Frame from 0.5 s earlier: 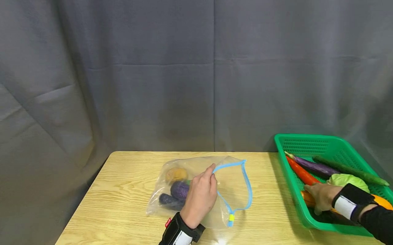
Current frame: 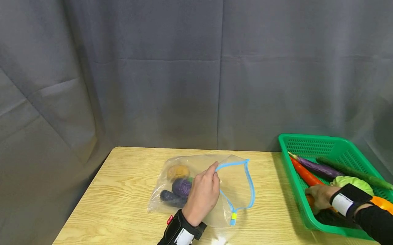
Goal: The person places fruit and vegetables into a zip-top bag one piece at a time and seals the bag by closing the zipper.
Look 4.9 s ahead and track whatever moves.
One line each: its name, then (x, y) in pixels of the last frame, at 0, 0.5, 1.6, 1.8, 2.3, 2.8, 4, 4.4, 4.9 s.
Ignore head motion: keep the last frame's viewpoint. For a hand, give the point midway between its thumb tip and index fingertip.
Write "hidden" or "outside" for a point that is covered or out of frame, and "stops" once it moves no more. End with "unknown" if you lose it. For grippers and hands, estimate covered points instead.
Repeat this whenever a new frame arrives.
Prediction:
long yellow-orange squash: hidden (310, 199) (334, 186) (334, 178) (308, 176) (259, 185) (223, 185) (216, 183) hidden

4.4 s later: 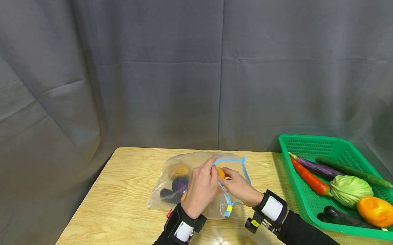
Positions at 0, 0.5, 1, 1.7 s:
long yellow-orange squash: (216, 180) hidden hidden (174, 200)

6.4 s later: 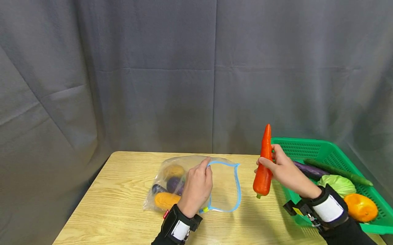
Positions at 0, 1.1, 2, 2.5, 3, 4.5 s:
red-orange carrot: (265, 163) (225, 173) (182, 189) (175, 187) hidden (172, 186)
right hand: (258, 152) (220, 170) (203, 178) (202, 189) unknown

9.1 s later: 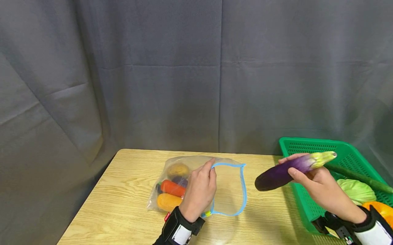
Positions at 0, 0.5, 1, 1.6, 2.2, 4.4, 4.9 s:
purple eggplant with pale green stem: (293, 170) (250, 178) (223, 176) (189, 178) (184, 168) stops
right hand: (281, 162) (244, 171) (218, 172) (207, 174) (205, 182) unknown

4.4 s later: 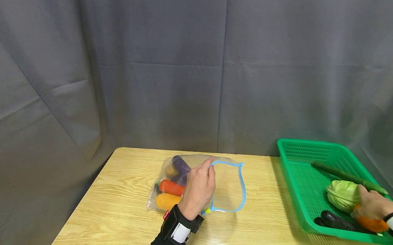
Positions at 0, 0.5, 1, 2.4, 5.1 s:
orange bell pepper: hidden hidden hidden (253, 192) (175, 172)

